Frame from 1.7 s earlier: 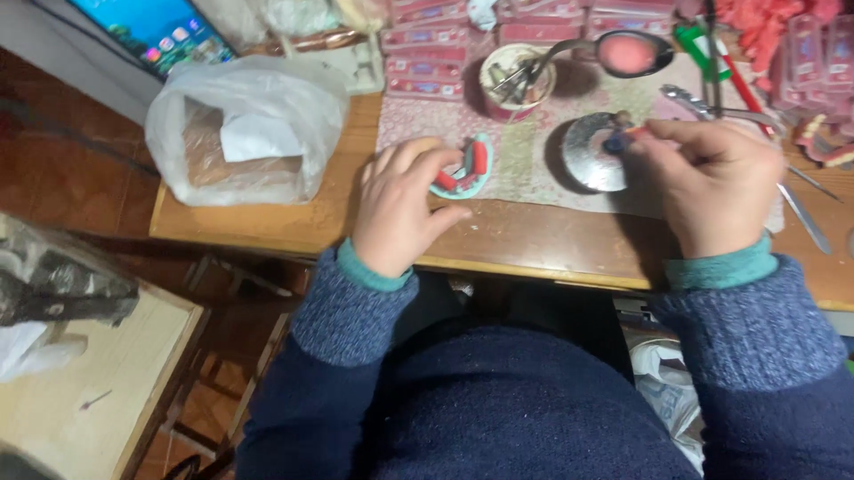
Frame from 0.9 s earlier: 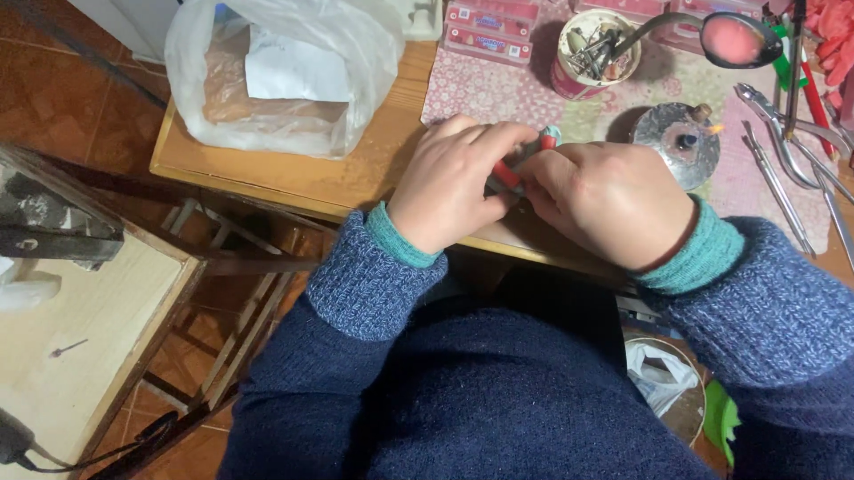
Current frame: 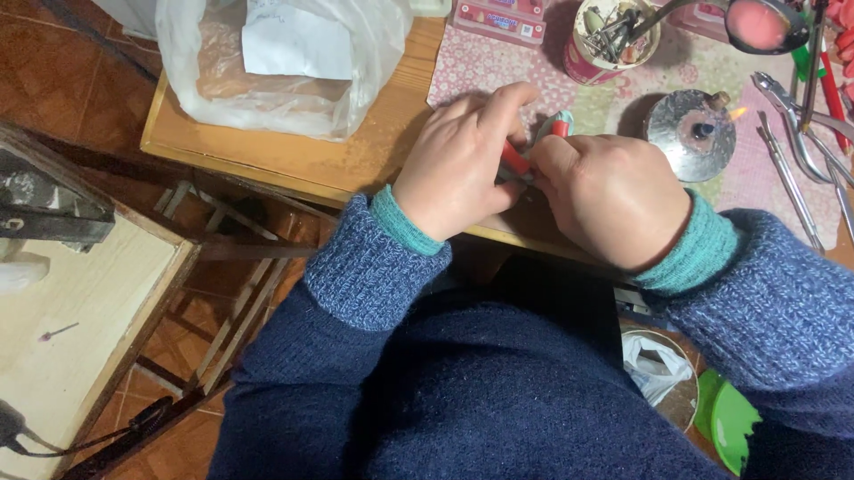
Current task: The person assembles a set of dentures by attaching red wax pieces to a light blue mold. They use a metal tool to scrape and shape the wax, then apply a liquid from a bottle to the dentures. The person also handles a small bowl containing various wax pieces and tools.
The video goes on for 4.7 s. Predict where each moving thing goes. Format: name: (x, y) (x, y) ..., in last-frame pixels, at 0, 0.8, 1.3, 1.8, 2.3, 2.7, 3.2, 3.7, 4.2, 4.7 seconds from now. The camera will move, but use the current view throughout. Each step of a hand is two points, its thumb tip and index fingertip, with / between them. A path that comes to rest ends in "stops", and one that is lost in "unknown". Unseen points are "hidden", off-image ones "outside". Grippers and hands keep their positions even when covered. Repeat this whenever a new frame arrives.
light blue dental mold with red wax: (536, 152) (528, 152) (544, 143) (576, 148) (591, 158) (579, 166) (570, 171) (489, 118) (415, 107) (498, 119)
small red wax piece: hidden (539, 168) (547, 165) (581, 170) (635, 190) (638, 195) (559, 158) (500, 129) (422, 129) (497, 145)
left hand: (515, 183)/(531, 90) (511, 179)/(507, 74) (537, 179)/(509, 98) (567, 199)/(538, 81) (569, 207)/(551, 90) (577, 213)/(552, 93) (574, 214)/(542, 103) (505, 170)/(459, 68) (439, 161)/(363, 43) (505, 176)/(469, 68)
right hand: (537, 179)/(545, 163) (576, 189)/(595, 107) (565, 191)/(607, 94) (610, 191)/(661, 102) (619, 210)/(655, 169) (626, 210)/(637, 176) (621, 208)/(628, 182) (650, 175)/(701, 109) (498, 261)/(533, 176) outside

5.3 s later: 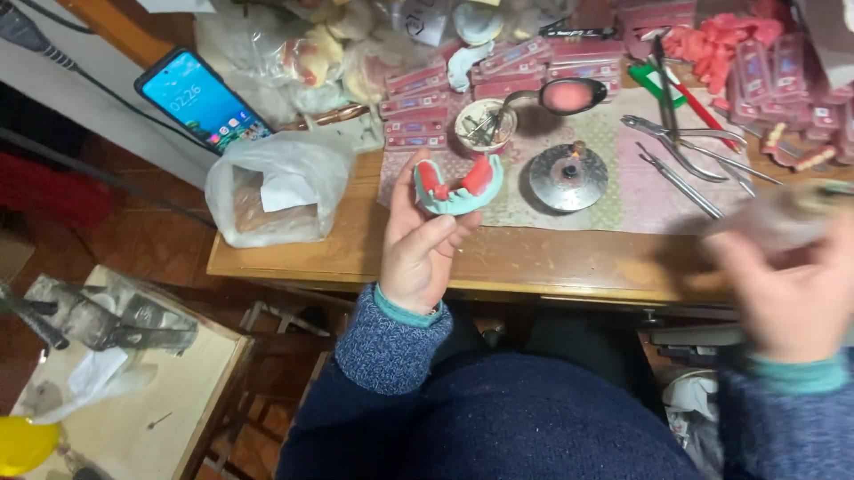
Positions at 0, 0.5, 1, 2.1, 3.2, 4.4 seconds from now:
light blue dental mold with red wax: (458, 187) (468, 191) (467, 192) (445, 194) (429, 183) (422, 185)
small red wax piece: (440, 192) (446, 192) (443, 192) (457, 190) (456, 182) (449, 179)
plastic alcohol torch bottle: (781, 227) (551, 233) (547, 236) (513, 241) (491, 234) (507, 228)
left hand: (448, 219)/(423, 153) (447, 221)/(433, 150) (442, 222)/(431, 152) (462, 227)/(411, 177) (461, 212)/(385, 184) (459, 208)/(381, 179)
right hand: (719, 240)/(759, 207) (518, 265)/(550, 208) (520, 263)/(550, 210) (484, 269)/(513, 215) (464, 264)/(488, 215) (470, 263)/(501, 207)

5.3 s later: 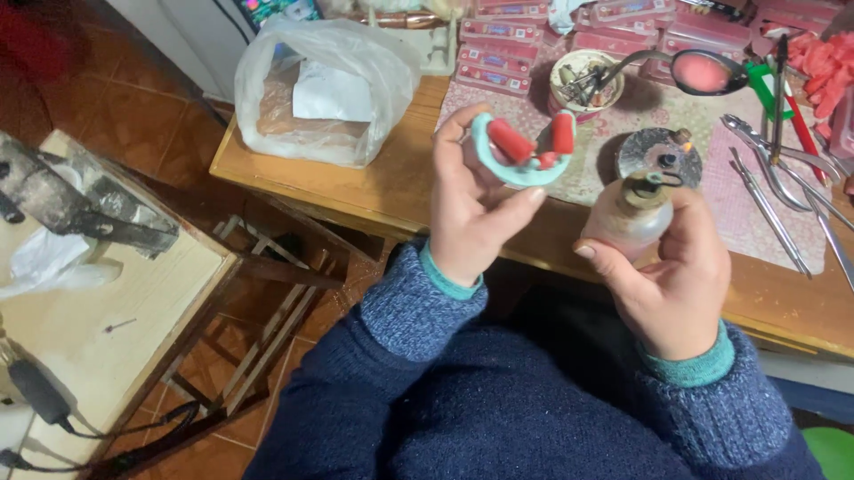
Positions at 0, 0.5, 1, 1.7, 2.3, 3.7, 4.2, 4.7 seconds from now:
small red wax piece: (547, 160) (517, 155) (517, 150) (528, 153) (537, 154) (558, 155) (543, 171) (531, 171)
plastic alcohol torch bottle: (627, 217) (622, 210) (618, 213) (603, 222) (601, 217) (588, 213) (587, 206) (615, 217)
left hand: (537, 190)/(485, 109) (506, 185)/(498, 105) (507, 180)/(501, 105) (526, 188)/(493, 111) (532, 196)/(487, 122) (547, 189)/(485, 124) (536, 194)/(487, 113) (519, 193)/(482, 108)
right hand: (583, 248)/(638, 196) (578, 242)/(628, 193) (578, 242)/(627, 196) (562, 254)/(619, 194) (554, 250)/(617, 189) (546, 245)/(607, 198) (544, 248)/(594, 186) (570, 251)/(621, 199)

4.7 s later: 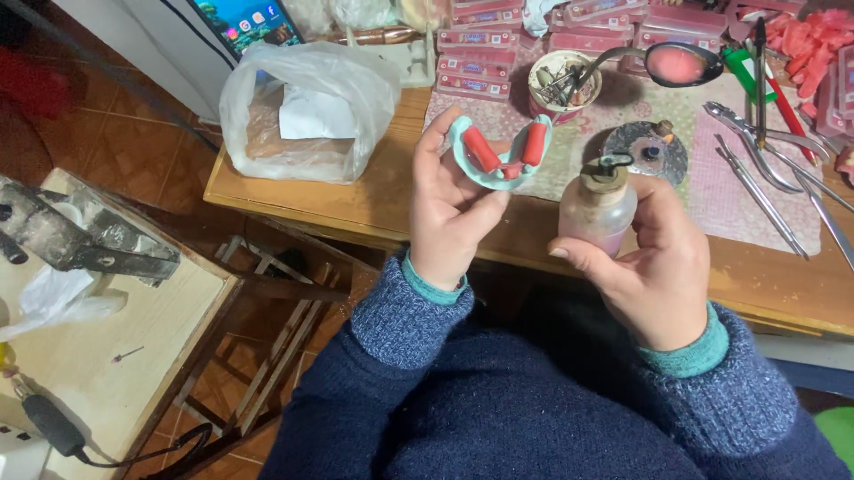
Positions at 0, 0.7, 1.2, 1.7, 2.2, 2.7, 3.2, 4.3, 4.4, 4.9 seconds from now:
light blue dental mold with red wax: (500, 153) (494, 156) (486, 130) (414, 139) (215, 162) (227, 149) (202, 196) (406, 177) (399, 176) (390, 172)
small red wax piece: (511, 171) (490, 167) (460, 158) (425, 148) (221, 163) (237, 151) (232, 203) hidden hidden hidden
plastic alcohol torch bottle: (596, 211) (654, 215) hidden hidden hidden hidden hidden hidden hidden hidden
left hand: (501, 193)/(456, 111) (488, 191)/(461, 115) (490, 165)/(449, 97) (420, 180)/(371, 110) (231, 190)/(169, 137) (241, 178)/(187, 123) (227, 231)/(156, 153) (391, 185)/(401, 147) (371, 188)/(386, 169) (352, 196)/(379, 176)
right hand: (554, 249)/(601, 192) (612, 244)/(660, 192) outside unknown

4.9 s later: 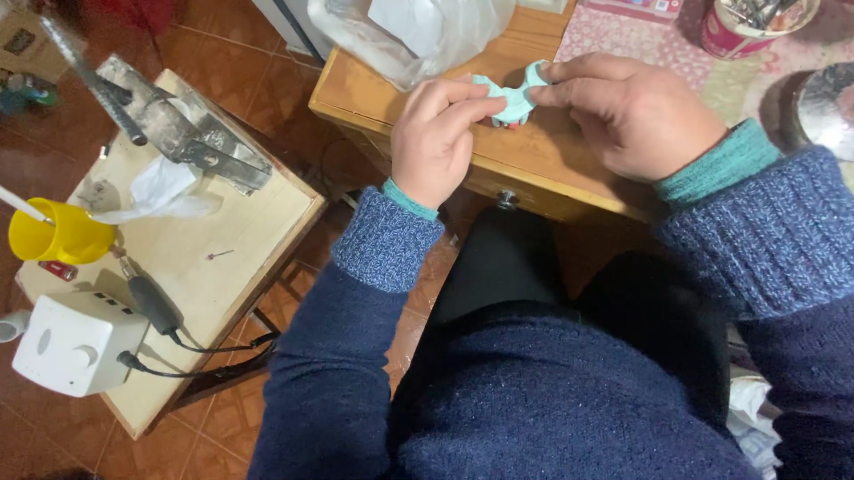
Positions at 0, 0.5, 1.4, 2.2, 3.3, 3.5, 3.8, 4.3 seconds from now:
left hand: (459, 124)/(498, 101) (461, 123)/(495, 103) (464, 117)/(496, 102) (465, 117)/(494, 105) (469, 120)/(497, 106) (469, 118)/(498, 107) (469, 118)/(498, 109) (461, 152)/(488, 111)
right hand: (585, 118)/(537, 93) (585, 117)/(536, 95) (585, 126)/(554, 105) (584, 113)/(538, 98) (586, 106)/(533, 91) (586, 110)/(533, 94) (583, 112)/(533, 96) (578, 140)/(542, 99)

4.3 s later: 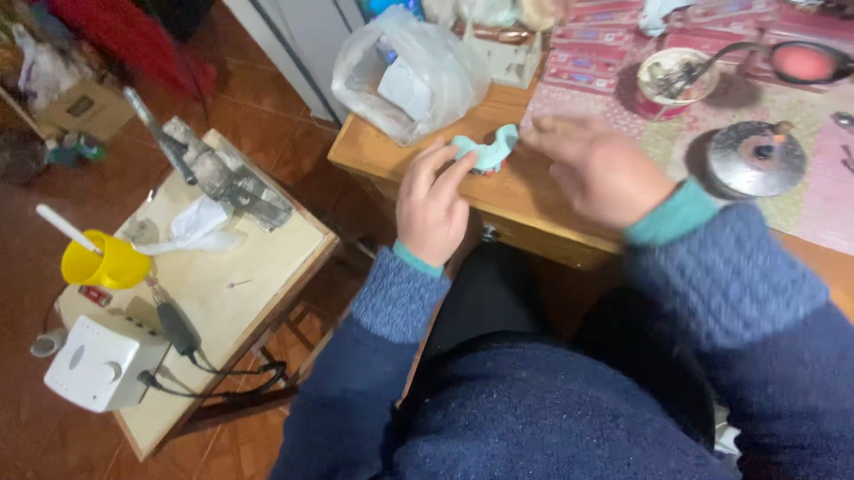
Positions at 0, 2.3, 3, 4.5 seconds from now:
light blue dental mold with red wax: (486, 149) (456, 141) (383, 161) (622, 93)
small red wax piece: hidden hidden (379, 189) (605, 118)
metal wax carving tool: hidden (801, 205) hidden (828, 195)
left hand: (453, 189)/(473, 156) (463, 154)/(451, 122) (320, 151)/(366, 119) (622, 136)/(589, 28)
right hand: (549, 177)/(516, 145) (795, 400)/(807, 387) (456, 230)/(490, 145) outside

